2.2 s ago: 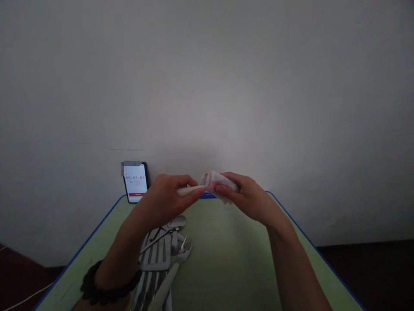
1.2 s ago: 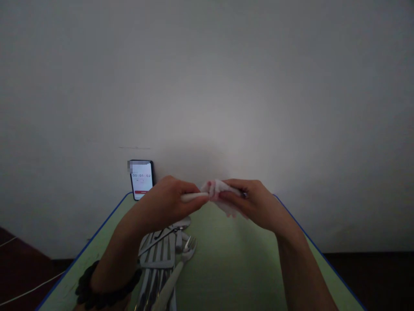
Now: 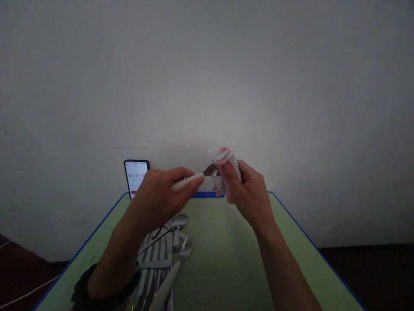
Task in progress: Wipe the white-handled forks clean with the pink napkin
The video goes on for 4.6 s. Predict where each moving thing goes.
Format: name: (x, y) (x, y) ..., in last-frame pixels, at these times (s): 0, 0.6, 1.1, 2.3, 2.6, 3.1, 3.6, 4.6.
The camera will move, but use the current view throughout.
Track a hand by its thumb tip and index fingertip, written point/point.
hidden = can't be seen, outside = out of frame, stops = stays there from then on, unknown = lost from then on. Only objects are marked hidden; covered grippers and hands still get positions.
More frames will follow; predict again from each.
white-handled fork: (195, 178) (212, 173) (220, 159) (219, 169) (218, 176) (219, 173) (220, 176) (222, 176)
pink and white napkin: (225, 168) (236, 156) (248, 145) (235, 156) (232, 166) (232, 164) (238, 166) (241, 168)
left hand: (203, 178)/(197, 182) (213, 178)/(217, 172) (217, 162)/(218, 167) (218, 178)/(221, 174) (218, 185)/(220, 174) (216, 181)/(219, 176) (217, 184)/(220, 183) (220, 183)/(223, 184)
right hand: (223, 163)/(217, 168) (237, 150)/(228, 150) (254, 142)/(244, 143) (241, 154)/(234, 147) (240, 162)/(231, 152) (243, 161)/(233, 155) (247, 159)/(238, 142) (246, 160)/(242, 142)

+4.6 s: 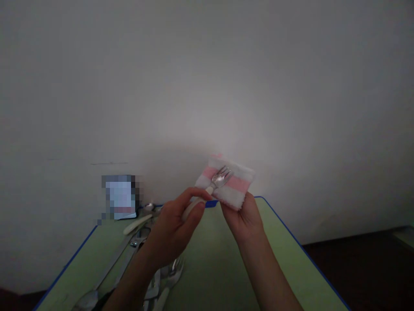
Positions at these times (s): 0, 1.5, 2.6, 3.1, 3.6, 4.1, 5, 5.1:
white-handled fork: (206, 194) (201, 204) (199, 205) (202, 204) (200, 204) (202, 209) (191, 207) (191, 207)
pink and white napkin: (225, 181) (212, 185) (209, 185) (215, 180) (211, 183) (218, 183) stops
left hand: (203, 202)/(207, 201) (203, 213)/(210, 216) (203, 215)/(208, 222) (203, 221)/(208, 234) (199, 225)/(202, 238) (210, 229)/(197, 245) (200, 206)/(194, 222) (199, 204)/(193, 221)
right hand: (229, 174)/(224, 155) (212, 180)/(204, 177) (209, 178)/(198, 181) (214, 174)/(202, 177) (211, 175)/(201, 180) (222, 171)/(209, 169) (217, 176)/(206, 172) (216, 178)/(206, 177)

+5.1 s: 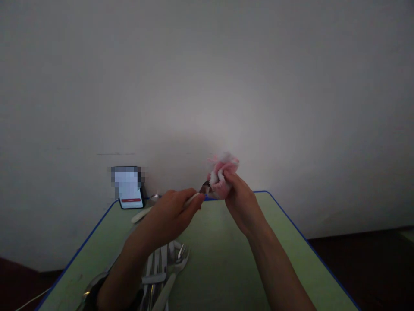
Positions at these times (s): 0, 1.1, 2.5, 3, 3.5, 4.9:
white-handled fork: (195, 197) (186, 198) (202, 198) (212, 204) (209, 203) (201, 189)
pink and white napkin: (222, 174) (221, 175) (206, 207) (213, 214) (210, 212) (198, 189)
left hand: (204, 195)/(198, 211) (192, 197)/(187, 212) (199, 186)/(200, 185) (203, 197)/(193, 211) (200, 192)/(190, 208) (185, 178)/(185, 196)
right hand: (222, 169)/(212, 167) (219, 176)/(217, 171) (205, 201)/(204, 208) (210, 196)/(216, 217) (201, 200)/(212, 215) (201, 196)/(191, 180)

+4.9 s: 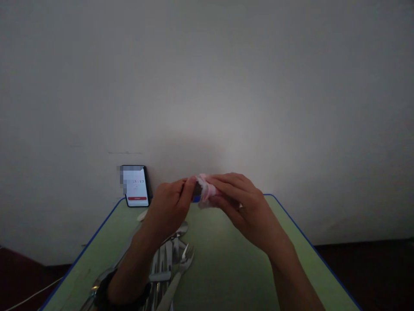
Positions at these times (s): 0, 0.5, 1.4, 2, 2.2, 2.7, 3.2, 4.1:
white-handled fork: (211, 191) (216, 204) (218, 203) (228, 214) (228, 213) (222, 209) (219, 209) (223, 208)
pink and white napkin: (210, 191) (219, 213) (230, 221) (242, 230) (238, 229) (229, 221) (227, 224) (242, 225)
left hand: (196, 179)/(195, 197) (209, 193)/(201, 209) (202, 192)/(193, 209) (202, 217)/(208, 192) (209, 220)/(217, 197) (210, 212)/(211, 194) (209, 202)/(205, 207) (201, 196)/(202, 191)
right hand: (213, 197)/(202, 181) (209, 207)/(217, 212) (218, 213)/(227, 220) (227, 218)/(231, 227) (222, 219)/(225, 227) (216, 212)/(224, 218) (212, 218)/(217, 220) (225, 213)/(224, 218)

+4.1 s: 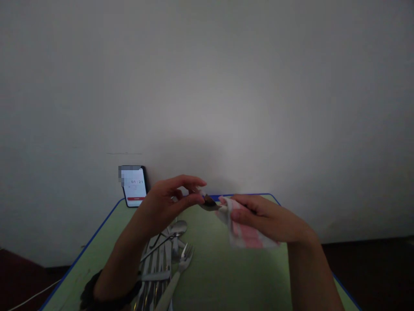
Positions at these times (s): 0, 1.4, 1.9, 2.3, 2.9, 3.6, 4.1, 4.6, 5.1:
white-handled fork: (226, 208) (221, 204) (225, 212) (225, 212) (216, 207) (226, 207) (225, 207) (223, 210) (226, 208)
pink and white napkin: (245, 225) (224, 205) (227, 219) (226, 217) (234, 210) (226, 215) (229, 214) (229, 224) (230, 221)
left hand: (202, 195)/(203, 191) (209, 198)/(209, 202) (215, 204)/(213, 209) (213, 204)/(211, 207) (200, 205)/(195, 206) (213, 203)/(207, 217) (202, 199)/(193, 212) (201, 195)/(199, 204) (200, 193)/(198, 199)
right hand: (228, 213)/(226, 218) (226, 196)/(214, 204) (221, 217)/(226, 209) (220, 221)/(214, 211) (232, 213)/(225, 202) (217, 208)/(227, 220) (222, 214)/(223, 215) (219, 208)/(230, 230) (221, 209)/(230, 223)

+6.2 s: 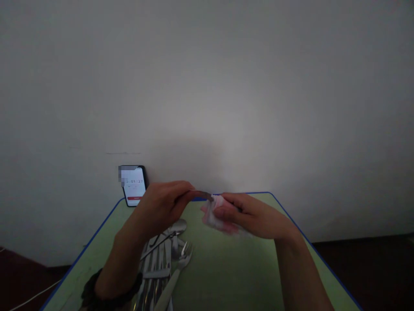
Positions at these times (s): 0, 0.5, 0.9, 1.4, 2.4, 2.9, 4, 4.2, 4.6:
white-handled fork: (219, 205) (220, 204) (211, 203) (221, 203) (220, 203) (213, 200) (215, 208) (212, 209) (205, 208)
pink and white napkin: (223, 216) (221, 217) (223, 216) (220, 216) (220, 214) (228, 215) (222, 217) (225, 218) (214, 217)
left hand: (196, 192)/(191, 201) (198, 192)/(195, 202) (188, 188)/(188, 195) (203, 193)/(196, 202) (198, 190)/(196, 197) (186, 187)/(188, 191) (205, 202)/(198, 208) (201, 200)/(193, 209) (198, 195)/(187, 210)
right hand: (214, 209)/(220, 219) (214, 206)/(225, 221) (218, 213)/(220, 218) (214, 203)/(227, 219) (213, 207)/(216, 216) (221, 210)/(222, 215) (214, 220)/(212, 218) (218, 222)/(217, 219) (205, 219)/(206, 218)

